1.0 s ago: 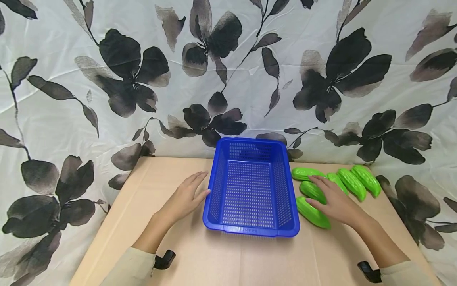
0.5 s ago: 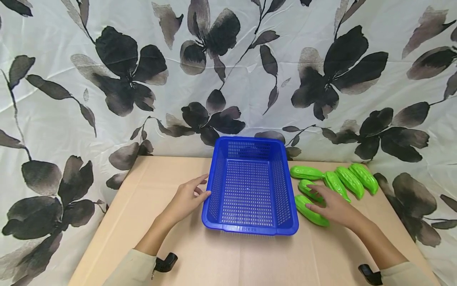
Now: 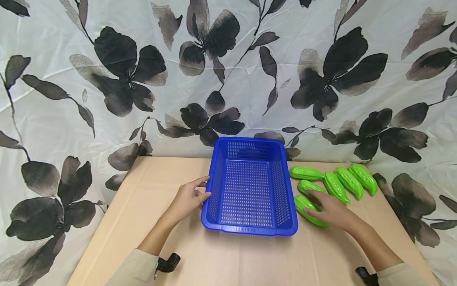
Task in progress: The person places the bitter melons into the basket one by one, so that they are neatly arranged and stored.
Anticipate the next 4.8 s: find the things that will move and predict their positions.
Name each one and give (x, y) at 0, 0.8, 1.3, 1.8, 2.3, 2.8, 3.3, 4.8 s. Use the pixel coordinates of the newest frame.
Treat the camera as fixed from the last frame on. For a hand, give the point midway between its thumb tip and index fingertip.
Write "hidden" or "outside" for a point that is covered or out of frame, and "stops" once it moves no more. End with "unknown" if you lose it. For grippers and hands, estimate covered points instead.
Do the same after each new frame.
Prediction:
green bitter melon: (310, 211) (310, 209) (309, 205) (312, 192) (306, 176) (287, 167) (270, 168) (239, 201)
right hand: (304, 201) (302, 206) (303, 203) (308, 190) (301, 174) (282, 164) (265, 167) (232, 204)

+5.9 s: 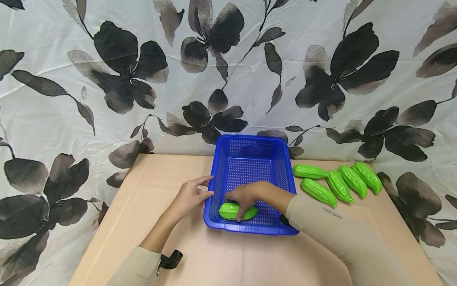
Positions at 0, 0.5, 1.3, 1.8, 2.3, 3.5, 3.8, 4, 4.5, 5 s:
right hand: (231, 216) (232, 218) (231, 219) (234, 206) (247, 182) (309, 170) (314, 174) (315, 176) (314, 180) (312, 182)

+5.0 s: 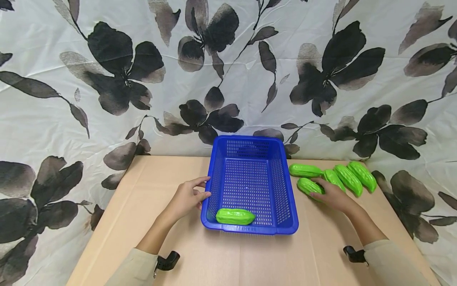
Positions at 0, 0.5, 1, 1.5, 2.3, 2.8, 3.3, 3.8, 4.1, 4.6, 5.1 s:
green bitter melon: (313, 189) (313, 189) (314, 183) (307, 172) (277, 161) (260, 166) (250, 179) (239, 192) (239, 198) (238, 204) (238, 205)
right hand: (310, 187) (309, 186) (310, 180) (305, 167) (275, 157) (256, 163) (245, 177) (235, 192) (234, 198) (233, 204) (234, 206)

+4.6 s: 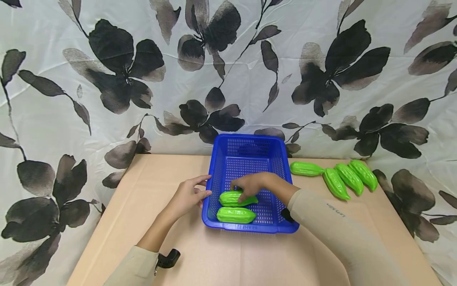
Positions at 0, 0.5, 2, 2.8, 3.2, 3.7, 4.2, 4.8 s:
right hand: (233, 199) (234, 201) (232, 199) (236, 191) (248, 180) (276, 169) (301, 161) (302, 163)

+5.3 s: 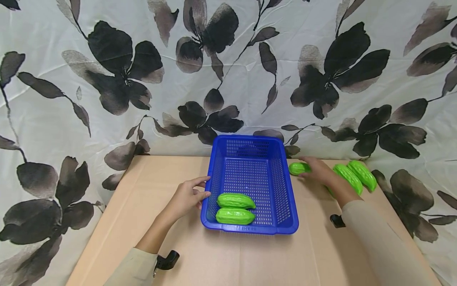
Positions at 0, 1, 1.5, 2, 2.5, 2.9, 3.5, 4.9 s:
green bitter melon: (304, 169) (302, 170) (303, 165) (304, 155) (296, 152) (284, 155) (268, 164) (239, 182)
right hand: (298, 167) (297, 170) (298, 164) (300, 155) (290, 149) (280, 151) (262, 162) (234, 183)

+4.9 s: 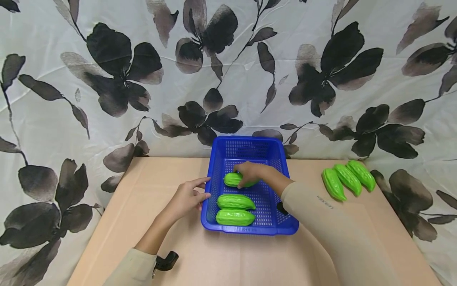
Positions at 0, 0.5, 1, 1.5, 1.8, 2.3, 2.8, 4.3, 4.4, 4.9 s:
green bitter melon: (240, 180) (239, 182) (238, 185) (236, 189) (235, 190) (236, 189) stops
right hand: (234, 181) (233, 182) (232, 184) (229, 190) (228, 191) (227, 190) (229, 182) (310, 154) (316, 156) (333, 171)

